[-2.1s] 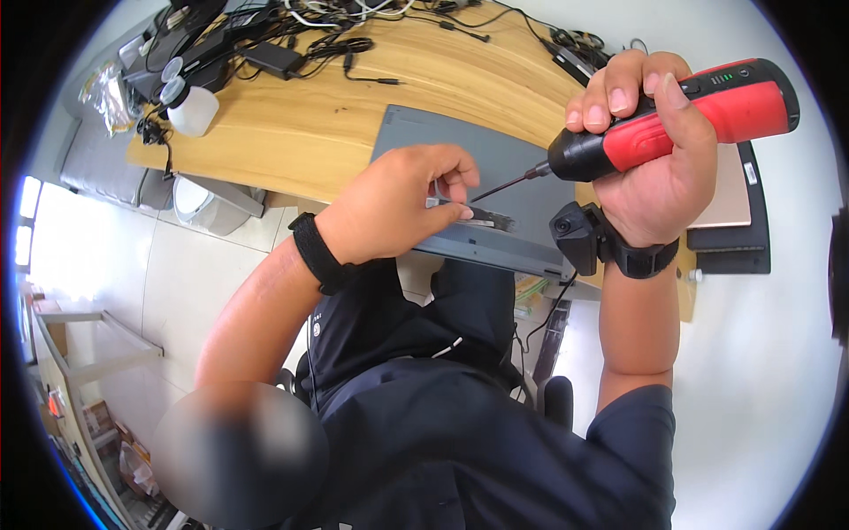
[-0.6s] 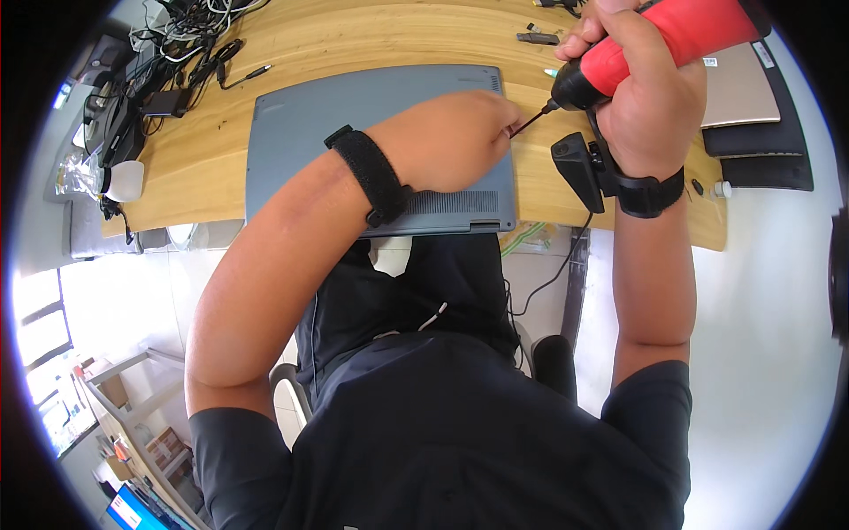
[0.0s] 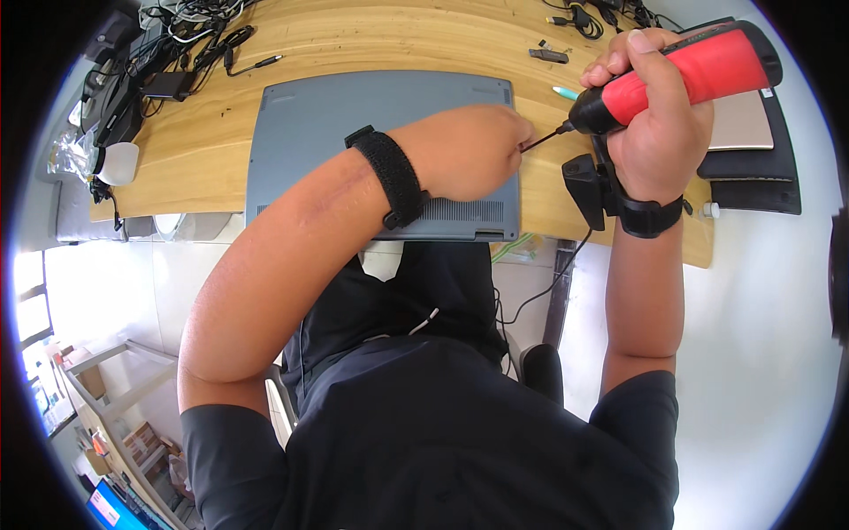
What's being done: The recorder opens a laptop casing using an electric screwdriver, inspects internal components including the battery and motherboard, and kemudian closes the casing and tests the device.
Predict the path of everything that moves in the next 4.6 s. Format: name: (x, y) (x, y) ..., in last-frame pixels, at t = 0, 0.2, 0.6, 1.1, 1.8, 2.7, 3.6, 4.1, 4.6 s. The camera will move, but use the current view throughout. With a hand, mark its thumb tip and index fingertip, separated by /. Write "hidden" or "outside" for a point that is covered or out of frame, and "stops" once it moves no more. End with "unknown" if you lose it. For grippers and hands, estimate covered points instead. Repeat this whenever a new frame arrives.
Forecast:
red and black electric screwdriver: (667, 81) (653, 68) (668, 90) (656, 86) (658, 90) (694, 6) outside outside outside
left hand: (512, 149)/(521, 145) (502, 145)/(514, 137) (270, 74)/(272, 79) (235, 113)/(229, 111) (234, 103)/(232, 105) (255, 63)/(258, 75) (454, 45)/(457, 57) (463, 47)/(469, 58) (470, 36)/(473, 54)
right hand: (640, 44)/(632, 41) (621, 35)/(614, 33) (631, 49)/(629, 55) (621, 47)/(625, 56) (623, 53)/(629, 57) outside unknown

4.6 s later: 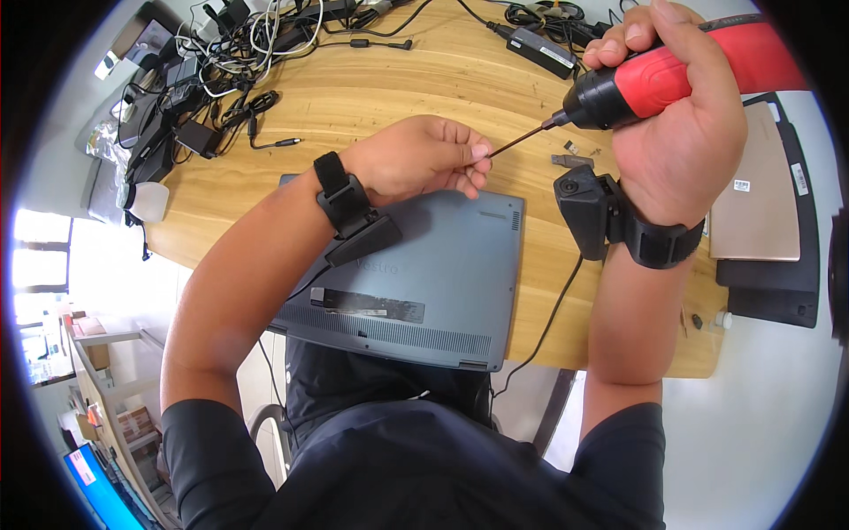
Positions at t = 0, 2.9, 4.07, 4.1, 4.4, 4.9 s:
red and black electric screwdriver: (674, 78) (550, 147) (624, 85) (630, 86) (635, 85) (612, 86)
left hand: (486, 146)/(488, 166) (514, 191)/(505, 185) (235, 251)/(235, 248) (234, 253)/(235, 251) (232, 231)/(234, 231) (262, 178)/(262, 175)
right hand: (676, 1)/(666, 19) (535, 24)/(540, 35) (575, 52)/(580, 57) (582, 53)/(587, 58) (598, 55)/(604, 63) (579, 63)/(590, 66)

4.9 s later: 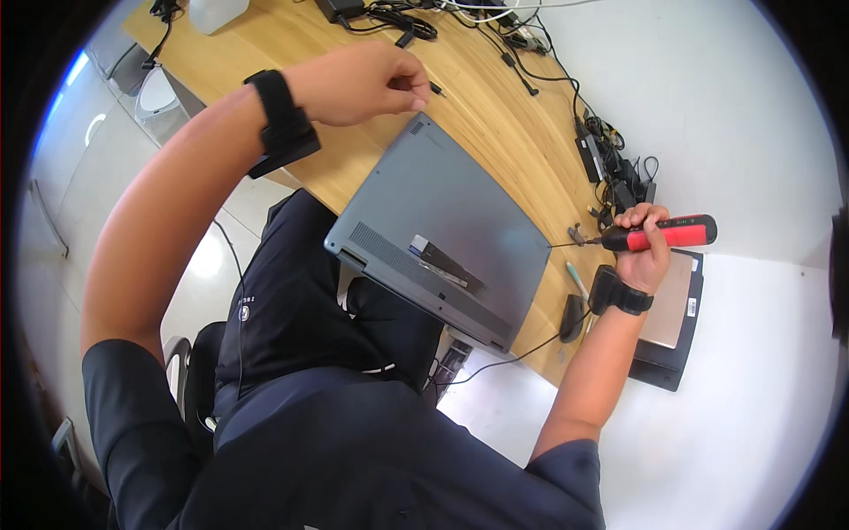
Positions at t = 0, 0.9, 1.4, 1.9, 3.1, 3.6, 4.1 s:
red and black electric screwdriver: (654, 235) (581, 53) (580, 62) (575, 63) hidden hidden (523, 62)
left hand: (416, 104)/(406, 98) (432, 134)/(419, 119) (433, 129)/(420, 117) (434, 126)/(423, 116) (436, 110)/(426, 115) (439, 111)/(428, 117) (405, 108)/(381, 109)
right hand: (650, 217)/(650, 219) (596, 15)/(580, 32) (606, 26)/(596, 42) (601, 27)/(594, 41) unknown

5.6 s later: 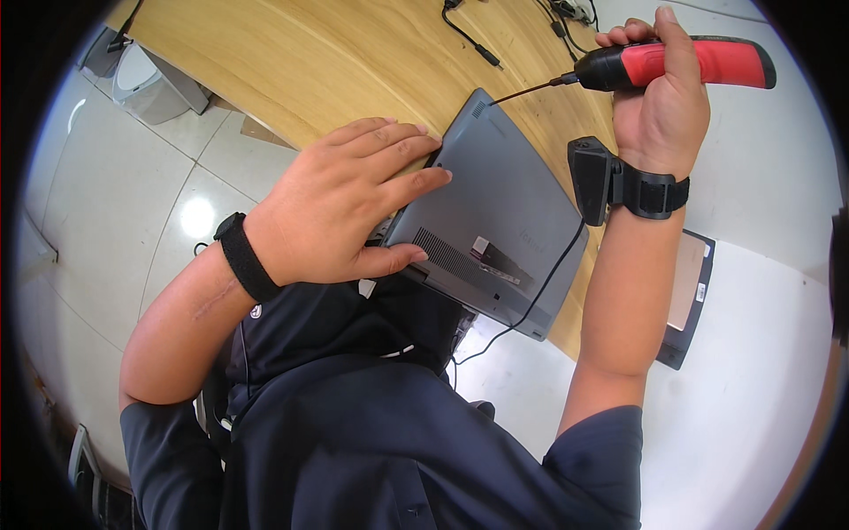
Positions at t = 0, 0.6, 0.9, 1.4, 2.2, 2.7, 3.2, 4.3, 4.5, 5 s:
gray Dell laptop: (494, 223) (494, 223) (494, 223) (494, 223) (503, 220) (566, 337) (488, 337) (148, 485) (78, 442) (48, 292)
red and black electric screwdriver: (667, 65) (752, 220) (668, 277) (618, 268) (642, 305) (642, 305) (642, 305) (642, 305) (642, 305) hidden
left hand: (409, 248)/(444, 169) (411, 249)/(441, 173) (401, 233)/(435, 164) (346, 215)/(333, 219) (450, 234)/(448, 219) (522, 279)/(582, 216) (262, 301)/(350, 256) unknown
right hand: (671, 10)/(663, 23) (763, 196)/(748, 189) (656, 273)/(656, 266) (604, 265)/(611, 272) (564, 271)/(555, 263) (648, 364)/(649, 366) (584, 372)/(591, 377) outside/(523, 493) outside/(125, 458) (49, 250)/(56, 142)

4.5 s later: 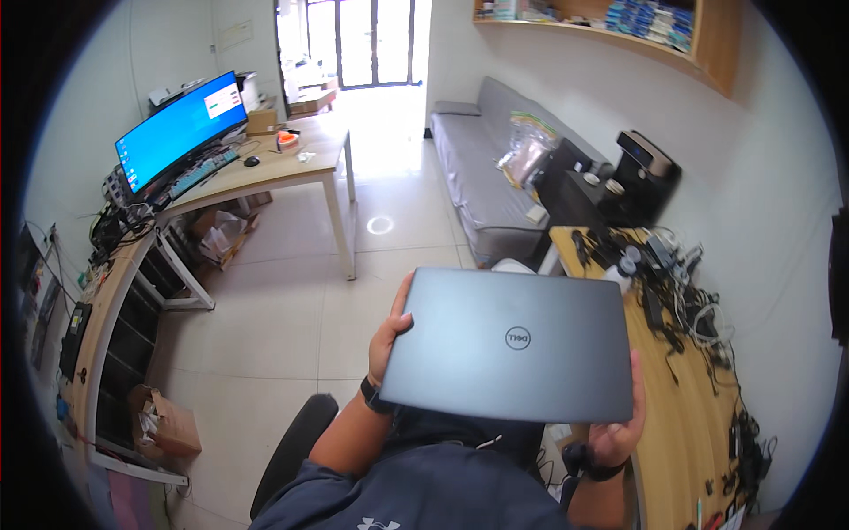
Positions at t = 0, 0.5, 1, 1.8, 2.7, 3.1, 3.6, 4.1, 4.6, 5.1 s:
gray Dell laptop: (513, 342) (462, 302) (445, 266) (415, 155) (425, 87) (420, 67) (407, 53) (389, 51) (372, 55) (367, 58)
left hand: (411, 319)/(420, 277) (393, 291)/(384, 279) (378, 258)/(370, 258) (355, 142)/(359, 155) (397, 75)/(394, 86) (397, 60)/(394, 65) (398, 49)/(386, 50) (366, 44)/(366, 54) (346, 50)/(353, 56) (350, 61)/(355, 65)
right hand: (615, 420)/(633, 353) (538, 313)/(542, 287) (519, 257)/(520, 251) (487, 137)/(479, 142) (466, 78)/(459, 81) (453, 60)/(450, 63) (434, 49)/(430, 49) (410, 44)/(408, 47) (396, 48)/(393, 51) (388, 49)/(386, 51)

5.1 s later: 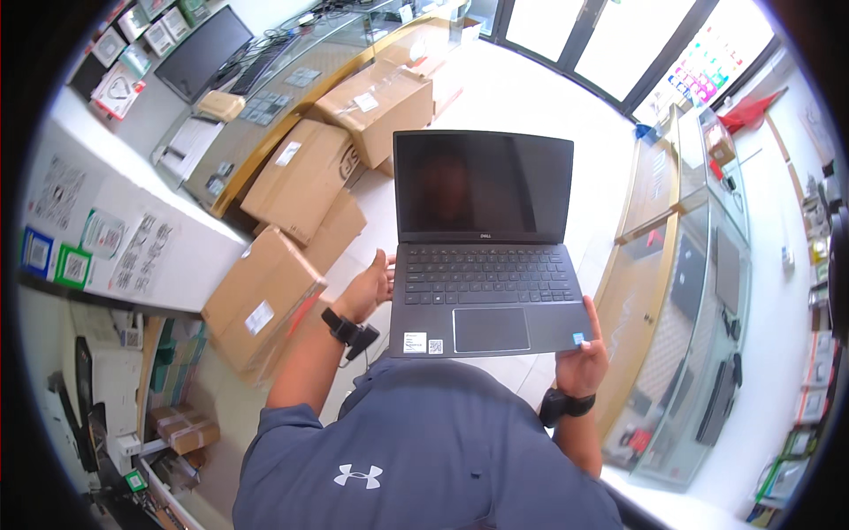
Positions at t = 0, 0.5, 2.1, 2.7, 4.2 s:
gray Dell laptop: (486, 245) (537, 91) outside outside outside
left hand: (375, 245)/(406, 260) (468, 80)/(492, 93) outside outside outside
right hand: (586, 349)/(584, 298) (610, 157)/(609, 138) outside outside outside

